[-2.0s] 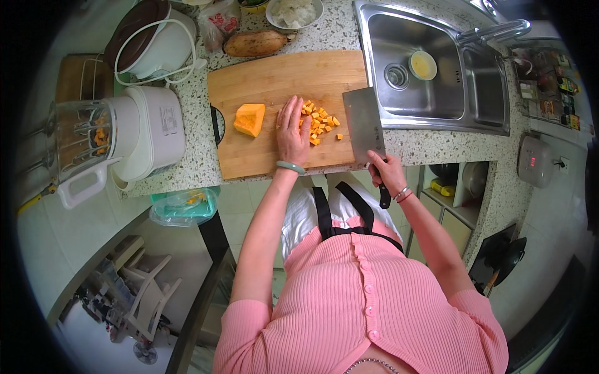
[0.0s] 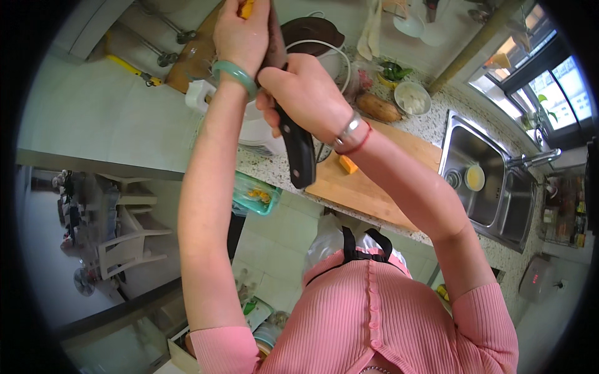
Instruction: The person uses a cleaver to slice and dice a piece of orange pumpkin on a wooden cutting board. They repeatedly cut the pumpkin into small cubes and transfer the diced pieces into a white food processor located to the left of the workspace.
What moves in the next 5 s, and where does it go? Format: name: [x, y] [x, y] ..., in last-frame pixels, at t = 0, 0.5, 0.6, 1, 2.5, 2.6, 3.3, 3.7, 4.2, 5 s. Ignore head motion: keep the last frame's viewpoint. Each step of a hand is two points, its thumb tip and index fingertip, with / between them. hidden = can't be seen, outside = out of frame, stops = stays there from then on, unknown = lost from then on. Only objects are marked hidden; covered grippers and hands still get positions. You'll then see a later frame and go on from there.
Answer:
steel cleaver with black handle: [277, 51] [240, 43] [245, 43] [298, 45] [382, 165] [381, 163] [391, 171] [401, 192] [406, 198] [398, 192]
orange pumpkin chunk: [348, 165] [348, 165] [348, 165] [348, 165] [348, 165] [348, 165] [348, 165] [370, 168] [385, 188] [380, 189]
pile of diced pumpkin: [246, 9] [247, 83] stops
left hand: outside [225, 22]/[224, 26] [229, 23]/[228, 27] [235, 24]/[232, 22] [349, 190]/[353, 188] [348, 181]/[351, 177] [318, 102]/[323, 90] [363, 177]/[370, 161] [383, 193]/[381, 187] [387, 191]/[381, 189]
right hand: [268, 81]/[269, 103] [242, 61]/[248, 70] [247, 59]/[253, 67] [307, 67]/[309, 77] [387, 195]/[385, 201] [386, 193]/[384, 198] [392, 197]/[390, 204] [402, 215]/[403, 222] [412, 222]/[413, 223] [410, 216]/[415, 223]

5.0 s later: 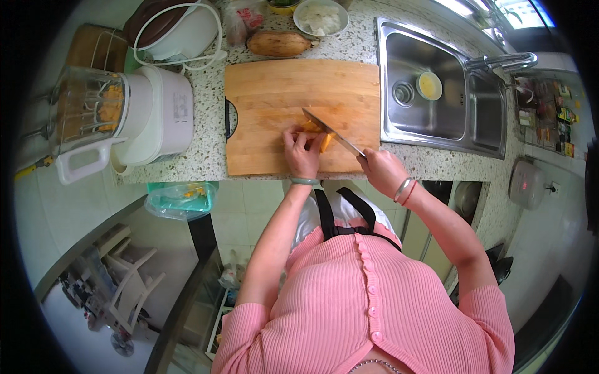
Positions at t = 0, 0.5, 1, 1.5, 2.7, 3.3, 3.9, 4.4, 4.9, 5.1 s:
steel cleaver with black handle: [335, 134] [329, 127] [335, 138] [324, 129] [340, 126] [350, 128] [348, 138] [341, 147] [332, 147] [340, 149]
orange pumpkin chunk: [314, 137] [312, 134] [314, 137] [312, 137] [310, 138] [265, 113] stops
bunch of cut pumpkin pieces: hidden hidden [324, 123] [324, 123] [324, 123] [325, 125] [328, 140] stops
left hand: [322, 135]/[314, 136] [321, 136]/[313, 136] [319, 136]/[312, 136] [319, 138]/[312, 138] [317, 142]/[305, 123] [316, 135]/[317, 120] [315, 145]/[323, 138] [319, 143]/[314, 142] stops
right hand: [359, 158]/[369, 163] [349, 147]/[355, 150] [357, 163]/[366, 168] [342, 151]/[351, 155] [356, 151]/[362, 154] [365, 153]/[371, 158] [366, 161]/[373, 163] [362, 174]/[369, 177] [353, 176]/[359, 179] [360, 170]/[364, 172]

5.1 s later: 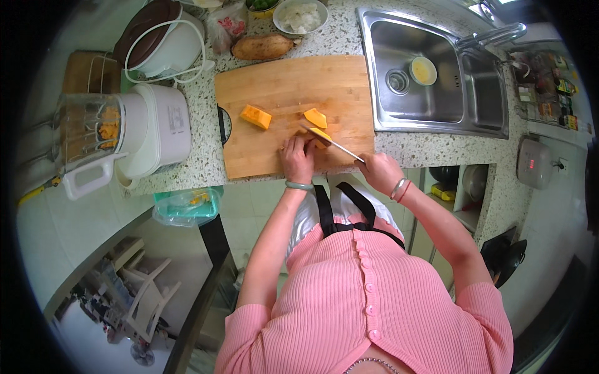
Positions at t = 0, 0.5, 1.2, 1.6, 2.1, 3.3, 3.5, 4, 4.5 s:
steel cleaver with black handle: [335, 144] [348, 140] [342, 151] [345, 141] [343, 150] [336, 149] [330, 150] [340, 149] [342, 157]
bunch of cut pumpkin pieces: [319, 134] [323, 135] [322, 133] [324, 138] [324, 139] [324, 140] [321, 138] [332, 128] [326, 123]
left hand: [312, 141]/[308, 142] [318, 140]/[312, 135] [295, 122]/[293, 115] [319, 149]/[320, 143] [321, 143]/[316, 143] [317, 145]/[313, 145] [316, 145]/[312, 145] [296, 134]/[294, 129] [316, 131]/[316, 124]
right hand: [358, 164]/[362, 165] [367, 166]/[371, 166] [368, 172]/[373, 174] [367, 166]/[373, 169] [372, 167]/[378, 166] [361, 165]/[369, 166] [359, 163]/[363, 163] [375, 161]/[373, 148] [376, 170]/[372, 153]

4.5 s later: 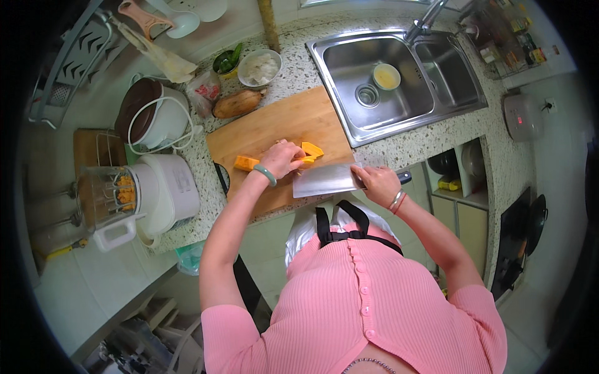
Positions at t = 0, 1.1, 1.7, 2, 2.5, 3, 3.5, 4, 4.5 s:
steel cleaver with black handle: [329, 180] [328, 161] [329, 159] [329, 161] [323, 159] stops
left hand: [302, 163]/[300, 158] [313, 173]/[294, 155] [312, 169]/[297, 157] [312, 169]/[298, 159] [312, 168]/[297, 159] [313, 169]/[297, 158] [313, 169]/[295, 158] stops
right hand: [363, 182]/[355, 168] [350, 181]/[351, 182] [351, 180]/[354, 181] [353, 181]/[357, 182] [344, 176]/[352, 179] stops

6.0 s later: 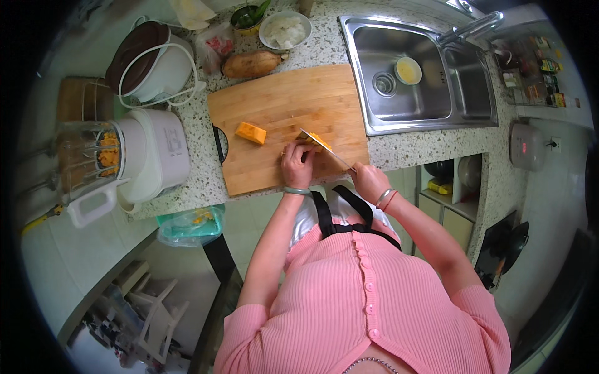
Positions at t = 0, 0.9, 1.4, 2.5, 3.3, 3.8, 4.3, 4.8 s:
right hand: [353, 173]/[357, 175] [351, 175]/[360, 179] [346, 165]/[355, 171] [345, 167]/[352, 173] [348, 174]/[357, 179] [343, 169]/[350, 172] [348, 175]/[356, 179] [340, 175]/[351, 185]

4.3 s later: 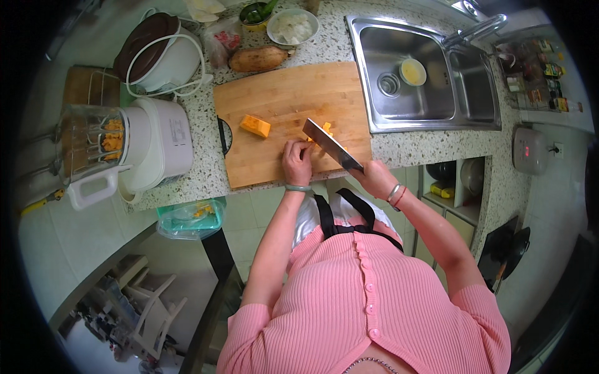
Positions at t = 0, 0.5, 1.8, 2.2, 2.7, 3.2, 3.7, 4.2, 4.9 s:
steel cleaver with black handle: [330, 145] [327, 146] [358, 160] [369, 145] [360, 145] [336, 144] [323, 143] [318, 148] [252, 113]
bunch of cut pumpkin pieces: [321, 133] [326, 132] [320, 123] [325, 135] [322, 135] [317, 132] [308, 134] [305, 138] [205, 92]
left hand: [311, 145]/[307, 146] [312, 146]/[308, 147] [341, 170]/[332, 131] [325, 124]/[321, 107] [316, 133]/[314, 118] [313, 126]/[307, 112] [297, 127]/[297, 113] [299, 131]/[295, 118] [232, 71]/[210, 58]
right hand: [352, 171]/[360, 176] [344, 172]/[354, 182] [378, 178]/[375, 153] [380, 172]/[382, 178] [363, 168]/[365, 177] [338, 167]/[344, 181] [321, 169]/[328, 184] [319, 175]/[329, 191] [261, 162]/[274, 173]

